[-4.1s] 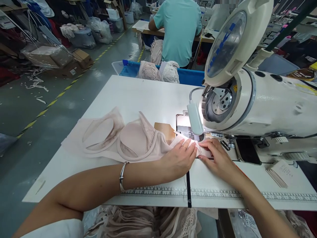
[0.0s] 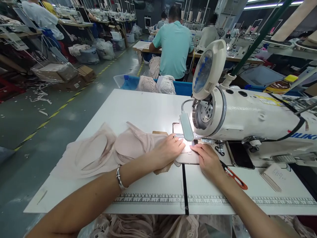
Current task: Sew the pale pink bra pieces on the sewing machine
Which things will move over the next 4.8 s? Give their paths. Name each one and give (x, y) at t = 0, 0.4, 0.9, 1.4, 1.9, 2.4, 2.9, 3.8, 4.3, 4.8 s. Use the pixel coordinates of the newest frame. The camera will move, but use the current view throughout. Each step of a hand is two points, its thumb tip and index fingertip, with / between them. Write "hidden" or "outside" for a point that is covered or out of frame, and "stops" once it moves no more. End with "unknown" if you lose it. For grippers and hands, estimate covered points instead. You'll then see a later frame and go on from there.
pale pink lace bra: (115, 149) (111, 148) (108, 148) (108, 149) (108, 149) (106, 149) (107, 150) (110, 145) (111, 146) (132, 133)
left hand: (176, 148)/(177, 153) (179, 148)/(179, 152) (182, 153)/(187, 153) (184, 153)/(181, 158) (180, 153)/(185, 156) (180, 151)/(184, 151) (175, 152)/(185, 150) (183, 146)/(185, 144) (187, 149)/(185, 138) (183, 143)/(183, 144)
right hand: (201, 151)/(190, 147) (200, 151)/(189, 146) (196, 152)/(192, 152) (194, 151)/(193, 158) (199, 155)/(193, 152) (202, 155)/(190, 155) (201, 155)/(190, 154) (200, 153)/(189, 146) (201, 152)/(190, 143) (203, 148)/(195, 147)

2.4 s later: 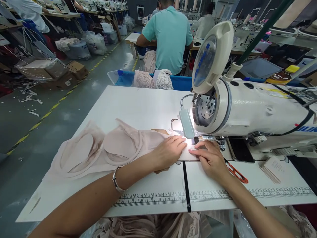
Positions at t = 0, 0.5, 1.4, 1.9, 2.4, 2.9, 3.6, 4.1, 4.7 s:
pale pink lace bra: (102, 151) (103, 151) (106, 146) (108, 146) (129, 132) (136, 121) stops
left hand: (180, 148)/(184, 148) (175, 149)/(185, 147) (183, 143)/(185, 141) (187, 146)/(185, 135) (182, 140)/(183, 141) (184, 140)/(186, 137) (184, 140)/(186, 138) stops
right hand: (202, 151)/(190, 152) (201, 152)/(190, 151) (200, 149)/(188, 143) (201, 148)/(190, 140) (203, 144)/(195, 144) (202, 146)/(191, 139) stops

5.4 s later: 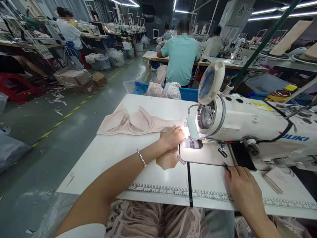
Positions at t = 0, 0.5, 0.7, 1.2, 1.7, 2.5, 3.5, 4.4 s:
pale pink lace bra: (133, 123) (129, 134) (122, 140) (117, 150) (113, 157) (108, 190) hidden outside
orange thread snips: (228, 169) (199, 167) (183, 156) (181, 165) (190, 173) (226, 175) stops
left hand: (177, 135)/(178, 140) (164, 146)/(163, 150) (169, 152)/(167, 156) (170, 159)/(166, 160) (170, 163)/(165, 165) (194, 223)/(179, 204) unknown
right hand: (229, 170)/(228, 169) (199, 167)/(200, 166) (184, 157)/(186, 160) (177, 166)/(178, 166) (189, 174)/(185, 173) (184, 177)/(182, 188) unknown

